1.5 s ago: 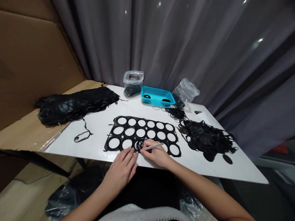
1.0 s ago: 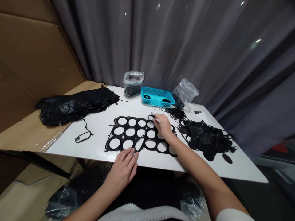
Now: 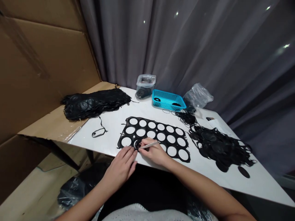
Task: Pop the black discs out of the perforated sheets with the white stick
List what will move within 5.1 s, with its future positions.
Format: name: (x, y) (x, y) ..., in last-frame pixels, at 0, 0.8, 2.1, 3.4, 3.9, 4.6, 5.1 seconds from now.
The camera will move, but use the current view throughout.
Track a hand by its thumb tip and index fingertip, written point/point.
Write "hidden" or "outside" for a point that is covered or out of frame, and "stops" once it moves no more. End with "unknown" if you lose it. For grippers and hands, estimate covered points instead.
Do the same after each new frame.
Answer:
white stick: (149, 145) (143, 131) (159, 114) (191, 96) (186, 98) (188, 95) (186, 115)
bunch of thin black rings: (138, 144) (132, 134) (150, 112) (169, 103) (168, 105) (170, 102) (165, 104)
left hand: (136, 161)/(139, 152) (126, 160)/(129, 151) (123, 158)/(126, 151) (175, 97)/(173, 93) (173, 98)/(173, 97) (170, 94)/(169, 91) (170, 96)/(167, 88)
right hand: (140, 149)/(143, 152) (134, 137)/(138, 139) (148, 116)/(151, 119) (179, 98)/(183, 102) (174, 99)/(177, 103) (181, 98)/(182, 101) (171, 109)/(172, 112)

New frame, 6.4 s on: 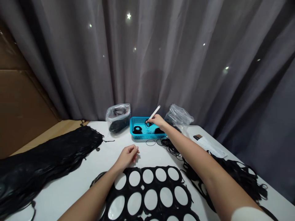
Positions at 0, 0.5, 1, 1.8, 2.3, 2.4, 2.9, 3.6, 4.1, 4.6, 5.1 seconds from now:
white stick: (154, 113) (137, 119) (157, 119) (192, 169) (192, 171) (192, 174) (191, 176) (193, 169) (216, 154) (209, 190) (205, 193)
bunch of thin black rings: (148, 123) (137, 129) (141, 126) stops
bunch of thin black rings: hidden hidden hidden hidden hidden hidden hidden hidden hidden (193, 191) (187, 191)
left hand: (141, 146)/(138, 154) (140, 146)/(138, 154) (142, 146)/(140, 152) (175, 199)/(176, 179) (175, 199)/(176, 179) (175, 200)/(177, 179) (176, 200)/(178, 178) (176, 201)/(178, 179) (176, 198)/(177, 178) outside/(186, 206) outside/(188, 205)
right hand: (146, 122)/(147, 122) (133, 125)/(134, 123) (147, 125)/(149, 126) (180, 174)/(182, 176) (180, 175)/(184, 179) (180, 175)/(183, 180) (180, 176)/(182, 180) (180, 174)/(183, 179) (201, 151)/(200, 154) (192, 196)/(194, 199) (190, 198)/(193, 205)

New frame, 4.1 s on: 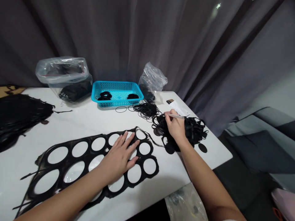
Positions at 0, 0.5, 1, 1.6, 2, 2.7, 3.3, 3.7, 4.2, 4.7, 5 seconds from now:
white stick: (176, 116) (163, 145) (160, 148) (160, 149) (163, 138) (172, 169) (170, 186) (184, 136) (156, 172) (155, 182) (153, 215)
bunch of thin black rings: hidden (151, 149) (145, 150) (145, 150) (155, 135) (153, 171) (147, 174) (143, 176) (137, 178) (136, 181) (147, 159)
left hand: (137, 156)/(140, 141) (140, 177)/(145, 159) (139, 176)/(146, 159) (140, 177)/(146, 159) (139, 177)/(145, 160) (145, 200)/(152, 181) (144, 199)/(152, 181) (144, 203)/(152, 184) (130, 215)/(135, 192) (129, 215)/(135, 194) (128, 214)/(135, 194)
right hand: (164, 115)/(163, 118) (150, 152)/(151, 154) (147, 154)/(149, 158) (147, 154)/(149, 159) (159, 138)/(156, 139) (156, 177)/(158, 180) (156, 185)/(155, 191) (172, 137)/(169, 139) (141, 182)/(142, 187) (140, 187)/(143, 195) (140, 196)/(135, 200)

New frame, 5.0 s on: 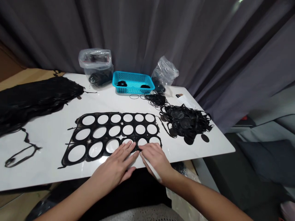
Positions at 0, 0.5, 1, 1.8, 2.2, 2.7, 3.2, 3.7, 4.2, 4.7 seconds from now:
white stick: (151, 167) (179, 111) (155, 119) (151, 128) (148, 141) (153, 128) (152, 128) (152, 123) (160, 106) (160, 111)
bunch of thin black rings: (151, 131) (164, 115) (142, 128) (139, 129) (138, 132) (139, 131) (138, 131) (146, 120) (142, 115) (140, 121)
left hand: (133, 165)/(139, 153) (131, 165)/(139, 154) (132, 149)/(137, 137) (132, 150)/(139, 137) (132, 150)/(139, 137) (133, 150)/(138, 136) (132, 150)/(138, 137) (131, 150)/(138, 137) (137, 134)/(136, 115) (138, 117)/(139, 108)
right hand: (143, 154)/(139, 156) (164, 112)/(166, 115) (143, 126)/(147, 128) (140, 132)/(143, 135) (140, 136)/(139, 138) (140, 132)/(142, 135) (140, 132)/(142, 134) (149, 120)/(147, 124) (144, 113)/(150, 116) (144, 117)/(150, 120)

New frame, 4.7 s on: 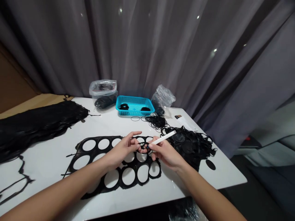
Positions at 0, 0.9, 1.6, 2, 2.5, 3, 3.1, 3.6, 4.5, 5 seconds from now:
white stick: (164, 138) (157, 144) (152, 139) (152, 139) (148, 153) (154, 124) (151, 125) (147, 119) (139, 139) (150, 123)
bunch of thin black rings: (145, 147) (142, 153) (143, 136) (143, 136) (141, 139) (143, 131) (139, 132) (136, 126) (129, 140) (142, 123)
left hand: (143, 144)/(143, 133) (137, 151)/(142, 143) (135, 158)/(139, 146) (135, 161)/(139, 148) (134, 160)/(139, 147) (129, 160)/(131, 147) (125, 162)/(128, 149) (124, 165)/(127, 151) stops
right hand: (149, 144)/(154, 147) (150, 148)/(153, 150) (142, 144)/(144, 146) (142, 143)/(144, 146) (144, 143)/(143, 146) (143, 128)/(148, 129) (138, 129)/(143, 131) (134, 124)/(139, 126) (129, 145)/(132, 147) (142, 125)/(144, 129)

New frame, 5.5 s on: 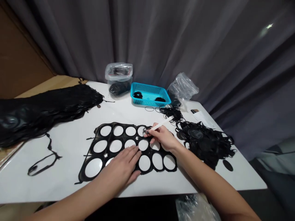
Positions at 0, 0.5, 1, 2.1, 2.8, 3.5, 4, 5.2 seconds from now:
white stick: (161, 124) (156, 143) (156, 146) (162, 154) (157, 179) (161, 134) (146, 164) (160, 122)
bunch of thin black rings: (147, 131) (143, 145) (143, 145) (146, 160) (143, 164) (144, 146) (131, 165) (143, 134)
left hand: (139, 167)/(143, 153) (139, 170)/(143, 154) (138, 169)/(142, 153) (141, 192)/(144, 176) (141, 190)/(144, 175) (129, 197)/(135, 182) (125, 196)/(131, 180) (122, 194)/(130, 179)
right hand: (146, 131)/(152, 132) (143, 149)/(149, 152) (144, 149)/(148, 154) (148, 163)/(152, 163) (147, 178)/(146, 183) (144, 141)/(151, 141) (131, 174)/(136, 177) (144, 127)/(149, 128)

